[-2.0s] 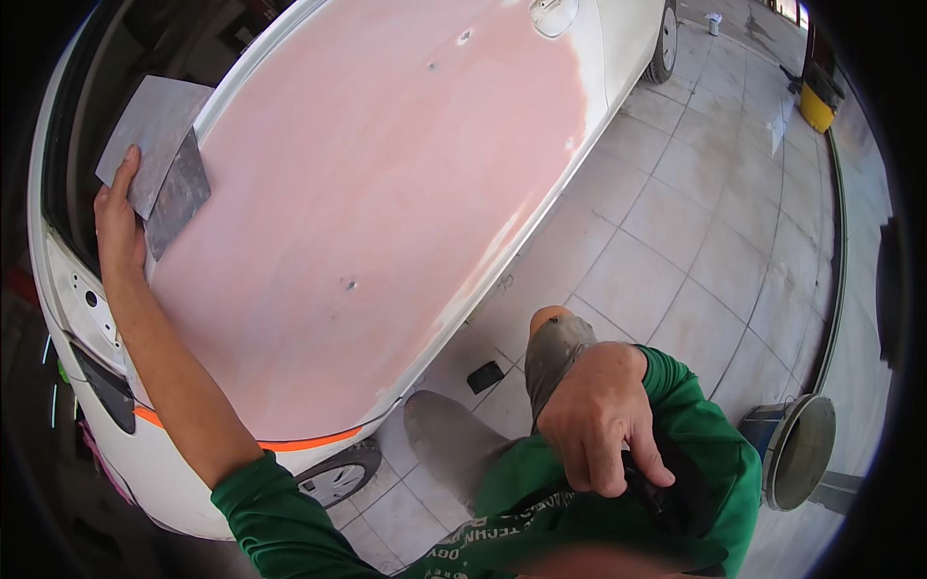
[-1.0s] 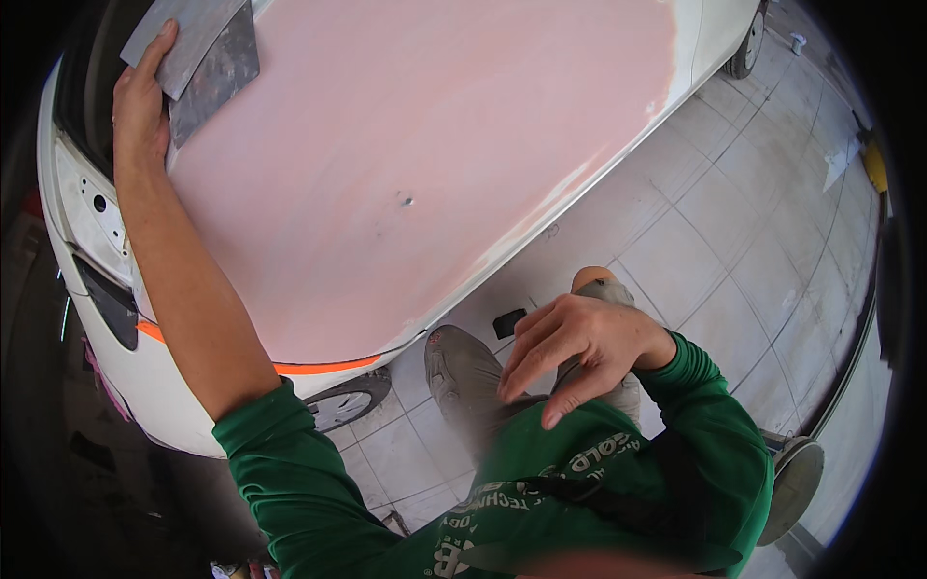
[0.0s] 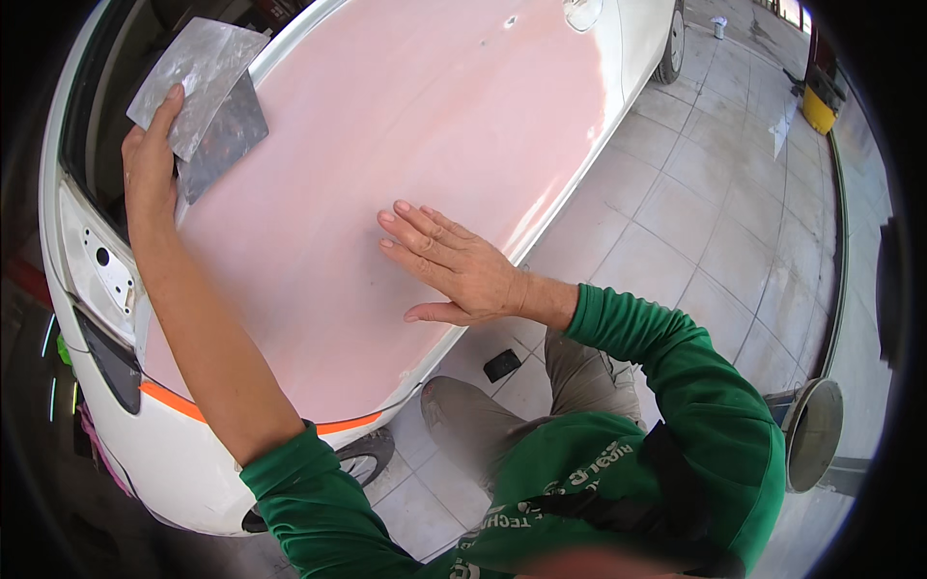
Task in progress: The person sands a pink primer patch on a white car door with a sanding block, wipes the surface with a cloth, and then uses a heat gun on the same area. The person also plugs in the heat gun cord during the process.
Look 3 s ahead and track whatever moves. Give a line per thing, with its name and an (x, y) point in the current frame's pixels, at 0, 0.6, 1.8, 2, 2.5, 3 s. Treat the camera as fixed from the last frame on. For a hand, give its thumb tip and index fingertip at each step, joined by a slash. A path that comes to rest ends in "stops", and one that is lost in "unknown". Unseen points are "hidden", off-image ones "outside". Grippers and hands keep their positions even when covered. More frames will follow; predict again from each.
pair of flat metal putty spreaders: (203, 104) (193, 105) (193, 111) (187, 119) (195, 112) (194, 113)
left hand: (180, 86)/(182, 98) (165, 90)/(171, 104) (171, 93)/(167, 113) (162, 100)/(162, 119) (170, 94)/(166, 120) (168, 93)/(167, 117)
right hand: (414, 314)/(386, 242) outside (395, 53)/outside (390, 104)/(408, 22) outside (370, 55)/outside

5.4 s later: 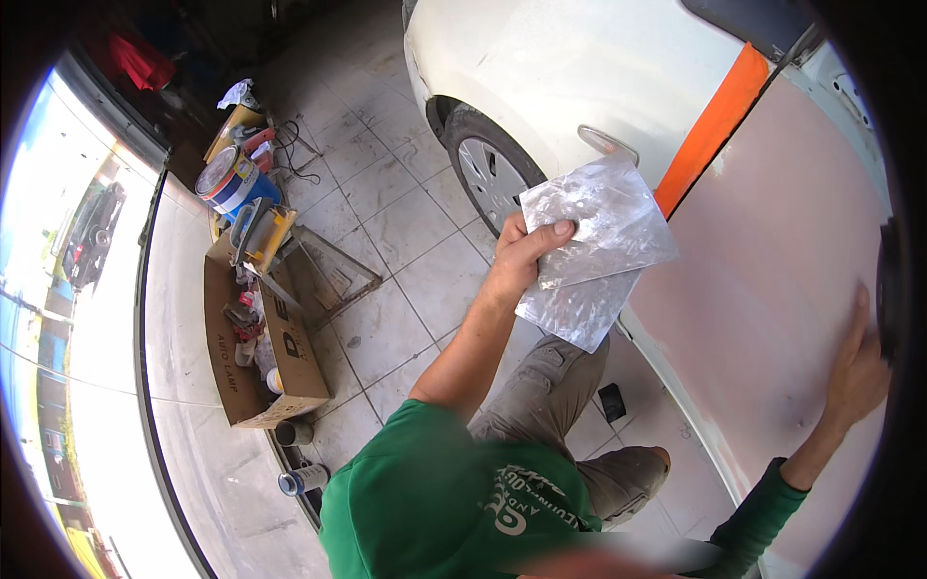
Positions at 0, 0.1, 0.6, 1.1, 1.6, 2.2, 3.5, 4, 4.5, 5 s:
pair of flat metal putty spreaders: (597, 243) (603, 229) (719, 156) hidden hidden hidden hidden hidden hidden hidden
left hand: (576, 220)/(594, 206) (571, 203)/(592, 189) (701, 127)/(703, 91) unknown

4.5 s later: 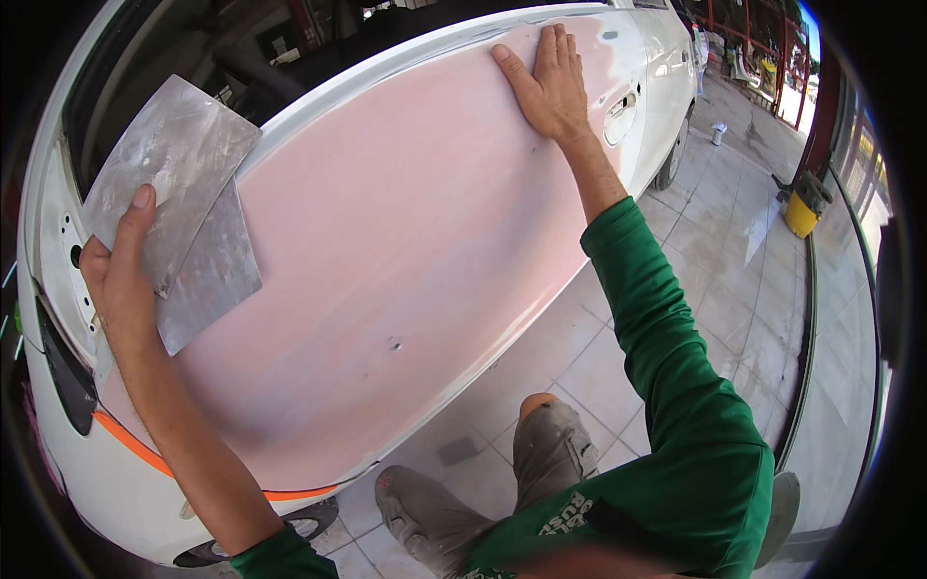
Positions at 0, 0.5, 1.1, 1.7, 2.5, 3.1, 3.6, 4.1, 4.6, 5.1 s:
pair of flat metal putty spreaders: (177, 210) (168, 222) (154, 219) (140, 223) (119, 228) (139, 244) (161, 259) (212, 294) hidden hidden
left hand: (146, 184)/(134, 198) (134, 200)/(124, 215) (124, 195)/(115, 215) (103, 201)/(100, 227) (89, 202)/(82, 238) unknown
right hand: (491, 58)/(551, 26) (487, 107)/(528, 50) (362, 370)/(367, 295) (568, 192)/(595, 185) (598, 222)/(593, 224) (429, 496)/(428, 459) (492, 538)/(504, 525) (594, 458)/(597, 452) (674, 504)/(657, 500) (541, 528)/(547, 503)

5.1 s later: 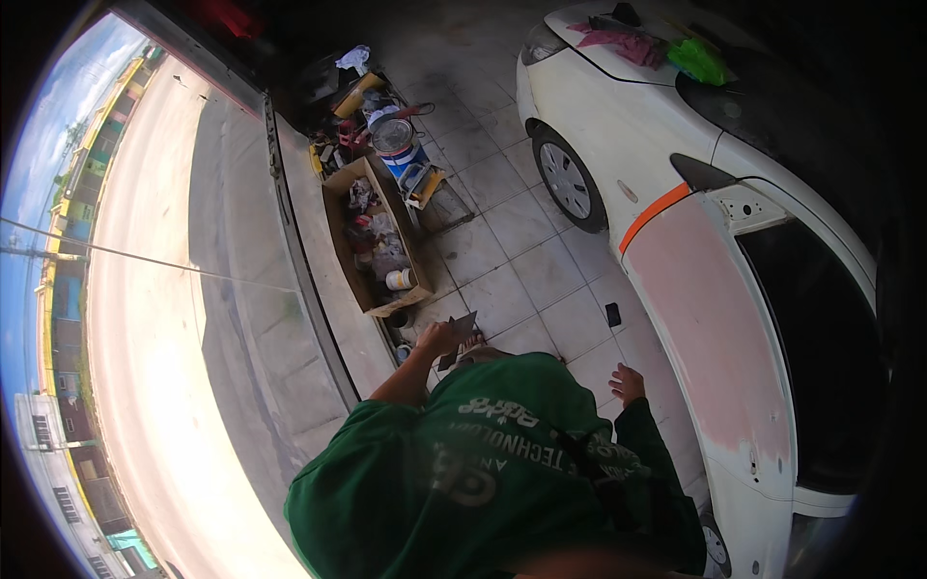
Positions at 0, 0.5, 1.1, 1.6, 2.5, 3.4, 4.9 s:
pair of flat metal putty spreaders: (461, 333) (493, 280) (494, 179) (532, 167) (477, 148) (550, 233) (586, 560)
white wiping cloth: (384, 114) (384, 114) (384, 114) (384, 114) (370, 118) (563, 182) (637, 540)
left hand: (459, 337)/(446, 335) (483, 277)/(479, 288) (481, 182)/(484, 195) (391, 123)/(396, 127) (357, 119)/(356, 118) (542, 124)/(576, 139) outside
right hand: (616, 361)/(613, 365) (518, 293)/(502, 293) (516, 179)/(509, 176) (538, 158)/(533, 152) (467, 142)/(464, 153) (556, 193)/(568, 195) (624, 552)/(620, 545)

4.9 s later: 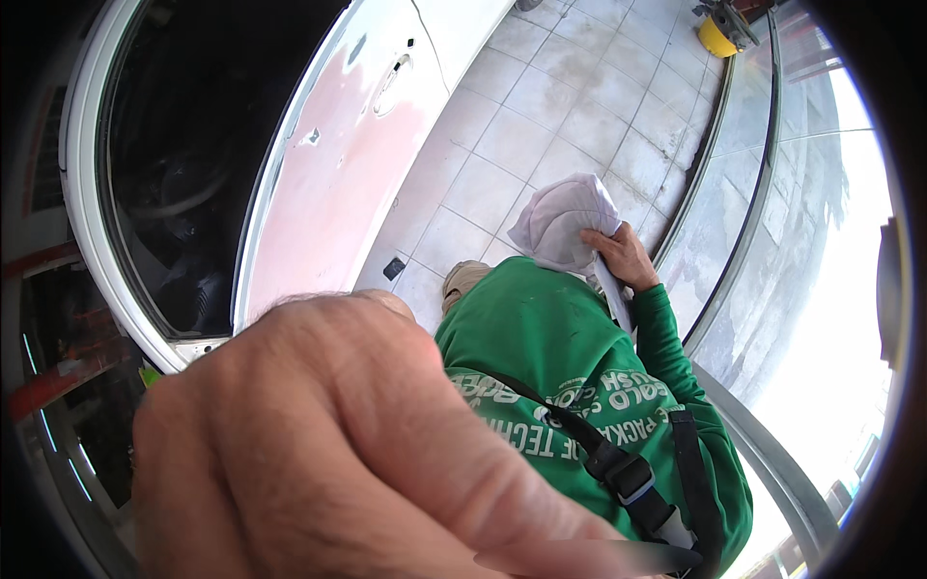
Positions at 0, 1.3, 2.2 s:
pair of flat metal putty spreaders: (611, 292) (575, 16) outside
white wiping cloth: (565, 221) (441, 144) (350, 84)
left hand: (467, 564)/outside (423, 146)/(425, 135) (356, 39)/(332, 84)
right hand: (588, 235)/(583, 234) (528, 24)/(532, 42) outside

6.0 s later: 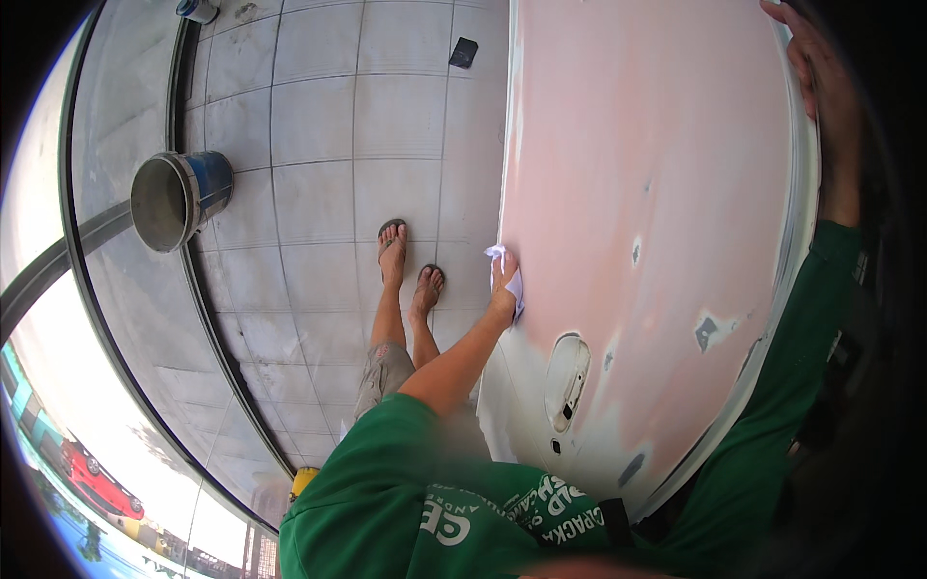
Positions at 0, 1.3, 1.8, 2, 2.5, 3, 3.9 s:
white wiping cloth: (505, 281) (524, 218) (516, 223) (516, 122) (511, 112) (518, 58) outside
left hand: (515, 243)/(523, 238) (530, 178)/(527, 190) (521, 190)/(521, 217) (531, 95)/(515, 104) (518, 83)/(512, 96) (530, 42)/(521, 49) outside

